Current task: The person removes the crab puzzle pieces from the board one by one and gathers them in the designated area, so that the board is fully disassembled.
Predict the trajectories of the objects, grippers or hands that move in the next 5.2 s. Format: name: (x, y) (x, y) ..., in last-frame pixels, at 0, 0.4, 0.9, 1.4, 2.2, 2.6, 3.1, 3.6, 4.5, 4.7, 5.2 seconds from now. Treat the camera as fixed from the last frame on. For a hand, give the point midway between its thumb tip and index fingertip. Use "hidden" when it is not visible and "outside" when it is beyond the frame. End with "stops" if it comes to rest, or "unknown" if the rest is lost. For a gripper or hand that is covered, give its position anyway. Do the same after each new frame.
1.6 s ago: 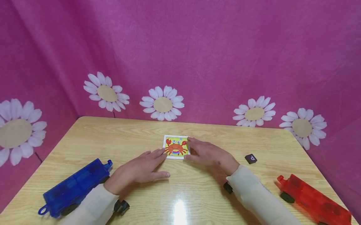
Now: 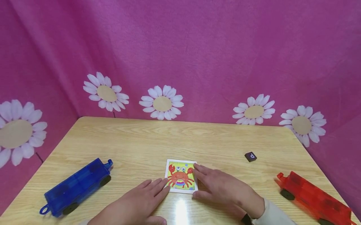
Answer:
yellow puzzle piece with red claw: (173, 167) (173, 167) (173, 167) (173, 167) (173, 167) (172, 167) (172, 166) (178, 161) (207, 163) stops
left hand: (173, 200) (181, 199) (194, 199) (192, 197) unknown
right hand: (194, 180) (193, 166) (178, 158) (178, 158) (176, 158) (176, 159) (175, 159) (180, 153) (207, 155) (208, 155) (201, 155)

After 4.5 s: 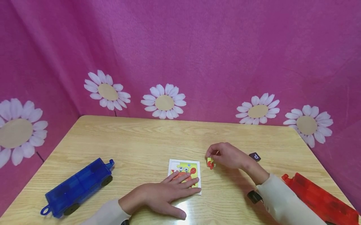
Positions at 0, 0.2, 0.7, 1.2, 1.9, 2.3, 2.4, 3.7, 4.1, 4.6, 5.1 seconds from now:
yellow puzzle piece with crab eyes: (184, 167) (184, 167) (184, 167) (184, 167) (183, 167) (183, 166) (183, 166) (210, 158) (226, 162) (229, 165) (228, 165)
right hand: (210, 155) (211, 155) (204, 155) (189, 161) (185, 163) (184, 163) (184, 163) (209, 153) (224, 156) (227, 159) (225, 154)

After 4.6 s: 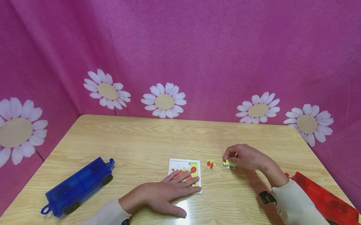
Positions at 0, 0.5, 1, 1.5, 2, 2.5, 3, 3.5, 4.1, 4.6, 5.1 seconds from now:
puzzle piece with red claw and blue bubble: (193, 168) (193, 168) (193, 168) (193, 168) (194, 169) (194, 169) (200, 160) (219, 159) (242, 165) (246, 167) (246, 168)
right hand: (227, 158) (225, 153) (209, 156) (195, 162) (194, 166) (193, 162) (200, 152) (217, 151) (238, 158) (242, 160) (238, 159)

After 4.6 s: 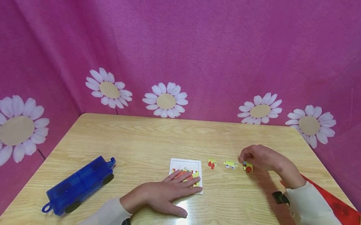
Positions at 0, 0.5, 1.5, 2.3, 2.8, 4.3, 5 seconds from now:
right hand: (243, 161) (239, 159) (185, 165) (181, 169) stops

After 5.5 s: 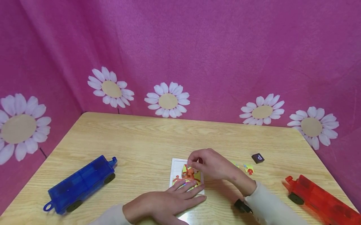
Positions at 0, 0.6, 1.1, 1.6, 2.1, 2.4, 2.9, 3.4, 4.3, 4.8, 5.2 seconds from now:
puzzle piece with crab's left legs: (188, 171) (217, 173) (218, 182) stops
right hand: (192, 163) (219, 165) (219, 175) (214, 170) (195, 167) (193, 168) (193, 167) (191, 167) (191, 167) (190, 166) (195, 162)

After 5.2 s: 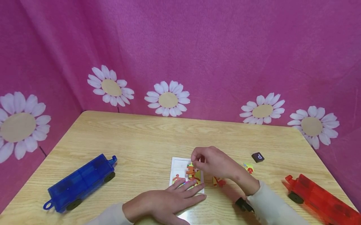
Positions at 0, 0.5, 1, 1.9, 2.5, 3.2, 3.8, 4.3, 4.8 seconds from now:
puzzle piece with orange crab body: (191, 170) (207, 172) (222, 175) (237, 182) (237, 183) (237, 183) hidden hidden hidden
right hand: (195, 161) (210, 163) (224, 166) (237, 171) (228, 167) (201, 167) (197, 168) stops

